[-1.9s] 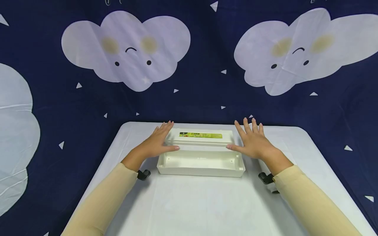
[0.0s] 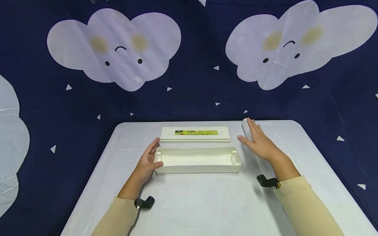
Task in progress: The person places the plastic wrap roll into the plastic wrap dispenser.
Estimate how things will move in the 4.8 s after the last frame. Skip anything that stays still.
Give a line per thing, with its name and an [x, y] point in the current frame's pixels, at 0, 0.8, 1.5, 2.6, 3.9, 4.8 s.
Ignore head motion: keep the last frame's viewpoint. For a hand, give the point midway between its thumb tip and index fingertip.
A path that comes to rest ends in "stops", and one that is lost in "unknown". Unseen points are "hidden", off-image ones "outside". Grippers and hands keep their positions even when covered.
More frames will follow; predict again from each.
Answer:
right hand: [245, 127] [257, 129] [262, 133] [260, 141] [259, 148] [259, 148]

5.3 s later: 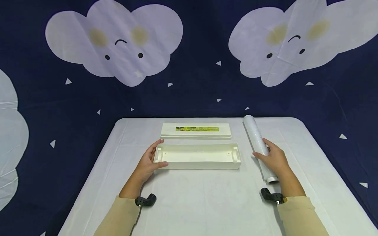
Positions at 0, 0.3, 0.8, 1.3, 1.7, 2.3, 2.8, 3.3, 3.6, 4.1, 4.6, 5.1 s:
plastic wrap roll: [259, 148] [259, 148] [259, 148] [260, 148] [260, 148] [260, 148] [260, 148] [258, 147] [257, 147] [256, 146] [253, 145] [249, 144]
right hand: [260, 146] [260, 146] [260, 147] [261, 147] [261, 147] [262, 146] [261, 146] [260, 145] [259, 144] [258, 144] [255, 143] [251, 142]

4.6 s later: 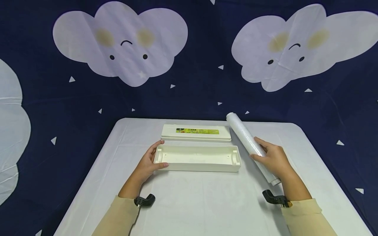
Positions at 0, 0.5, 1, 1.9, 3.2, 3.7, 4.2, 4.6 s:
plastic wrap roll: [253, 148] [249, 147] [245, 147] [239, 147] [230, 150] [227, 150] [224, 151] [220, 152]
right hand: [254, 146] [251, 145] [247, 145] [241, 146] [232, 149] [228, 150] [225, 151] [222, 152]

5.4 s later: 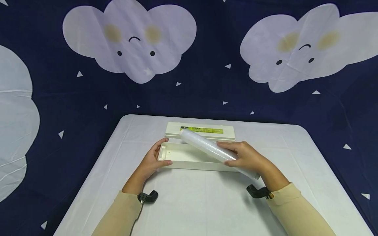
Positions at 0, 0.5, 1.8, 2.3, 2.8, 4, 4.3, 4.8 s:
plastic wrap roll: [219, 153] [216, 154] [210, 155] [207, 154] [205, 154] [202, 155] stops
right hand: [222, 153] [219, 155] [214, 156] [212, 154] [211, 156] [206, 155] stops

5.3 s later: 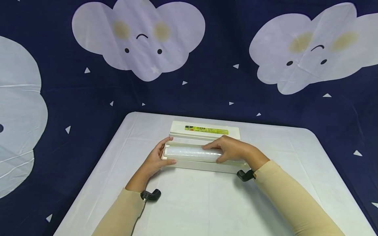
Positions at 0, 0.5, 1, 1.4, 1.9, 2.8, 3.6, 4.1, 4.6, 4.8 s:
right hand: [210, 155] [210, 156] [211, 157] [211, 157] [217, 157] [238, 146] [244, 157] stops

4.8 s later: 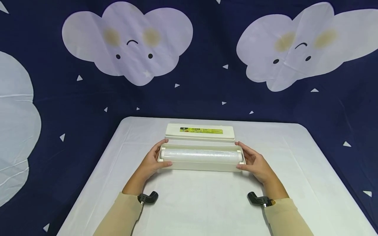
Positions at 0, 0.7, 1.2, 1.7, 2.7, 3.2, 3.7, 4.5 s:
left hand: [170, 152] [164, 144] [160, 128] [169, 127] [172, 131] [172, 131] [172, 131] [168, 129]

